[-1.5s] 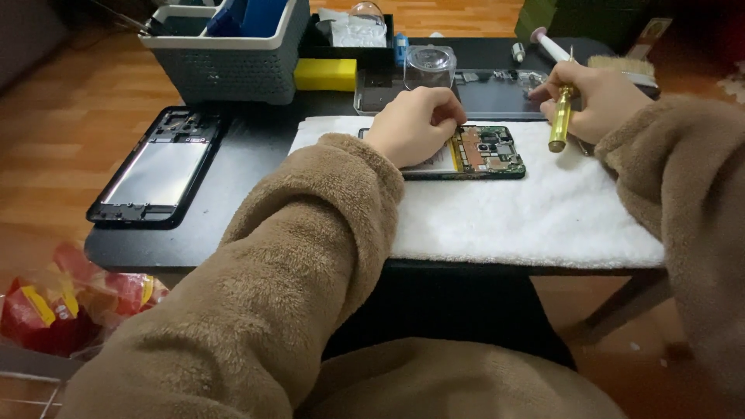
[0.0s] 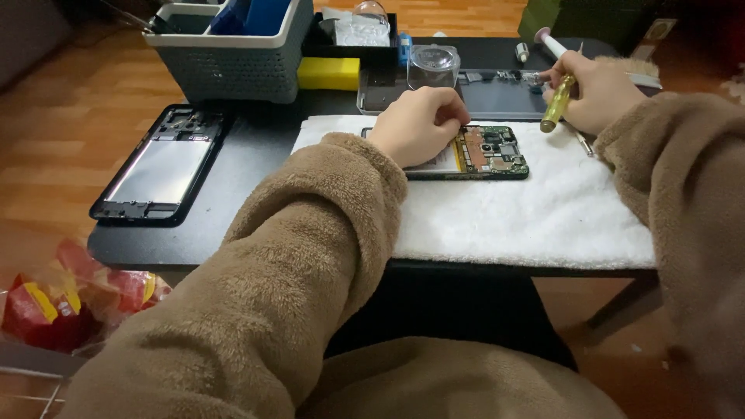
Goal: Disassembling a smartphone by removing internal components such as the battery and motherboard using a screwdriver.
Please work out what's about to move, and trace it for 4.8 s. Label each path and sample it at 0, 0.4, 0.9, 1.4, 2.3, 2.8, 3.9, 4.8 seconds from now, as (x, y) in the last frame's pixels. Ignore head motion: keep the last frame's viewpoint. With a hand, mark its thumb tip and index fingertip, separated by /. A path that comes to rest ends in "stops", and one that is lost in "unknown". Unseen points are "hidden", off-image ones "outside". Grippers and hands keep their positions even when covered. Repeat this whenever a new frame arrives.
yellow-handled screwdriver: (562, 93) (563, 91) (570, 85) (567, 92) (565, 101) (600, 32) (567, 140) (565, 179)
left hand: (454, 119)/(467, 124) (453, 120)/(466, 124) (453, 118)/(466, 124) (455, 118)/(467, 124) (455, 119)/(467, 124) (456, 120)/(467, 124) (463, 126)/(471, 121) (468, 131)/(476, 127)
right hand: (551, 97)/(557, 90) (549, 94)/(558, 85) (555, 88)/(564, 81) (554, 95)/(560, 87) (548, 103)/(556, 98) (551, 27)/(530, 72) (506, 128)/(517, 153) (510, 140)/(537, 182)

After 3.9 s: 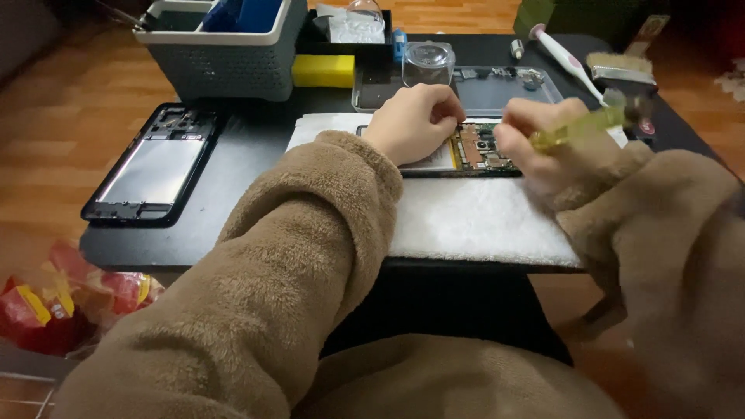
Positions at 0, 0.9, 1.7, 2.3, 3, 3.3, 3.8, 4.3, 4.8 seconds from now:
yellow-handled screwdriver: (559, 135) (557, 174) (587, 139) (572, 165) (580, 153) (578, 153) (643, 134) (646, 11) (544, 76)
camera module with flex connector: (484, 136) (484, 136) (484, 136) (484, 136) (484, 144) (484, 135) (485, 120) (470, 102) (470, 97)
left hand: (457, 122)/(465, 117) (461, 127)/(469, 123) (459, 123)/(464, 126) (458, 122)/(465, 127) (456, 123)/(467, 130) (478, 144)/(483, 137) (478, 119)/(472, 119) (462, 109)/(463, 106) (454, 104)/(464, 93)
right hand: (499, 124)/(511, 149) (503, 136)/(530, 177) (528, 137)/(563, 165) (535, 161)/(548, 183) (522, 133)/(551, 168) (511, 123)/(539, 169) (585, 73)/(554, 70) (555, 12)/(586, 44) (468, 78)/(514, 81)

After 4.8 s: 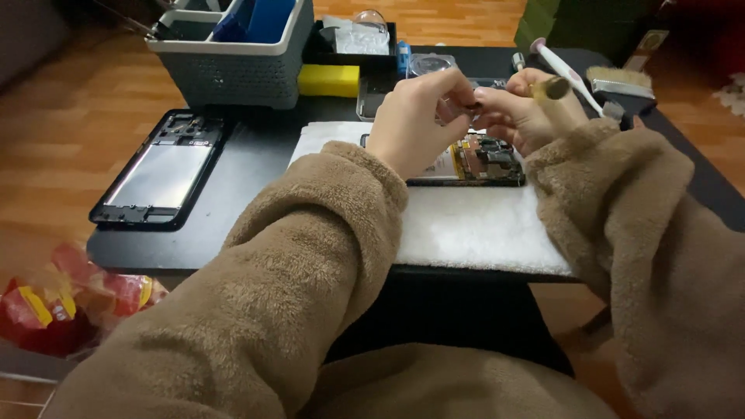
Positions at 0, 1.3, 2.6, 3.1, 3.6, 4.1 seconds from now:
yellow-handled screwdriver: (547, 92) (543, 104) (496, 130) (494, 132) (545, 80) (586, 78)
camera module with flex connector: (474, 111) (478, 116) (475, 111) (474, 107) (481, 116) (490, 126)
left hand: (459, 117)/(469, 107) (468, 119)/(461, 117) (461, 109)/(479, 100) (461, 101)/(473, 90) (457, 102)/(469, 106) (455, 107)/(467, 110)
right hand: (472, 93)/(517, 96) (480, 103)/(517, 102) (477, 122)/(497, 115) (482, 113)/(497, 116) (546, 88)/(554, 77) (585, 91)/(585, 84)

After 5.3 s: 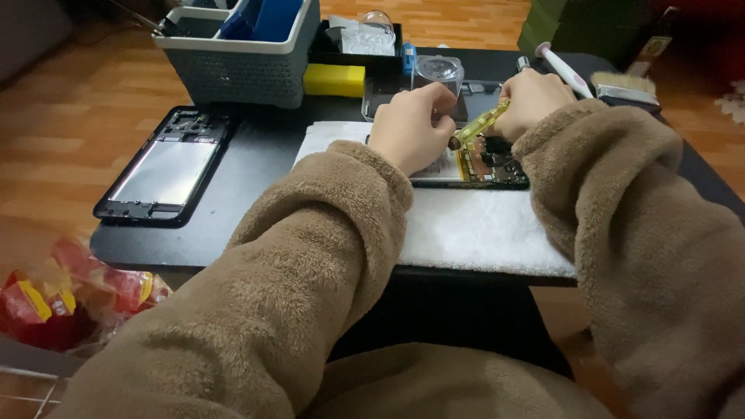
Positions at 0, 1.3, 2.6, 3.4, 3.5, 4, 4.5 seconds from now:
yellow-handled screwdriver: (491, 116) (496, 119) (574, 131) (545, 143) (547, 143) (569, 117) (545, 131)
camera module with flex connector: (502, 126) (502, 126) (502, 126) (518, 108) stops
left hand: (447, 118)/(455, 103) (383, 122)/(406, 105) (386, 122)/(405, 107) stops
right hand: (485, 132)/(500, 126) (495, 134)/(503, 123) (560, 125)/(559, 132) (561, 138)/(541, 138) (564, 139)/(526, 126) (557, 111)/(559, 108) (556, 121)/(552, 115)

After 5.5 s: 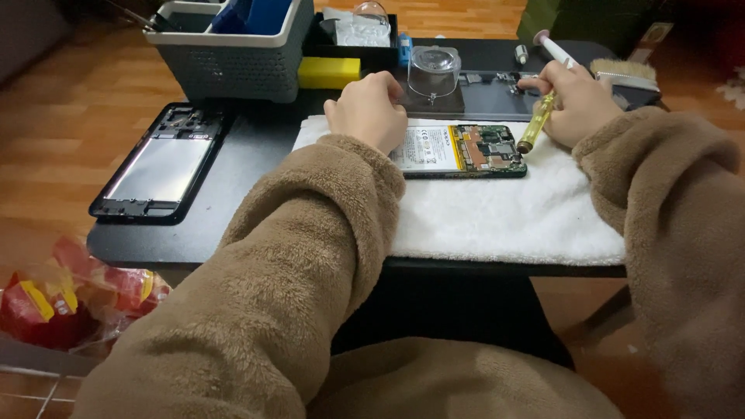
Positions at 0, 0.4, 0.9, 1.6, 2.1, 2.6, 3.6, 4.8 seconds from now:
yellow-handled screwdriver: (542, 113) (543, 111) (547, 110) (548, 107) (554, 97) (651, 42) (580, 109) (640, 51)
left hand: (393, 108)/(402, 96) (392, 107)/(404, 100) (392, 106)/(403, 100) (393, 106)/(404, 101) (395, 104)/(404, 99) (430, 98)/(447, 90) (452, 122)/(461, 120) (398, 183)/(410, 113)
right hand: (549, 106)/(544, 102) (561, 110)/(547, 99) (568, 106)/(550, 97) (576, 114)/(554, 93) (559, 93)/(567, 82) (554, 65)/(561, 80) (508, 127)/(529, 124) (589, 59)/(622, 111)

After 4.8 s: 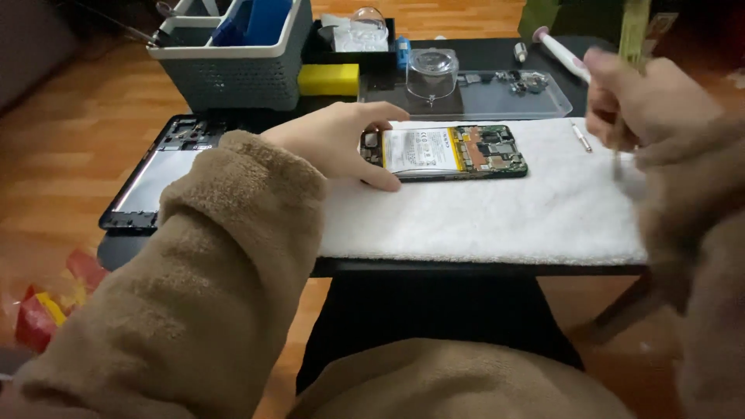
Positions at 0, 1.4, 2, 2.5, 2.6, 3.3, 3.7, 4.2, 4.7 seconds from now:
yellow-handled screwdriver: (632, 47) (456, 116) outside (168, 11) (171, 12) (196, 31) stops
small silver screwdriver bit: (581, 137) (581, 137) (581, 137) (577, 40) (533, 37) (429, 90) (386, 112) (383, 116) hidden
left hand: (395, 187)/(407, 116) (420, 128)/(416, 143) (195, 30)/(176, 15) unknown
right hand: (584, 56)/(620, 107) (491, 123)/(474, 76) (571, 135)/(575, 113) (574, 47)/(556, 51) (544, 33)/(529, 32) (364, 106)/(375, 144) (366, 111)/(374, 144) (366, 116)/(384, 143) (372, 122)/(380, 144)

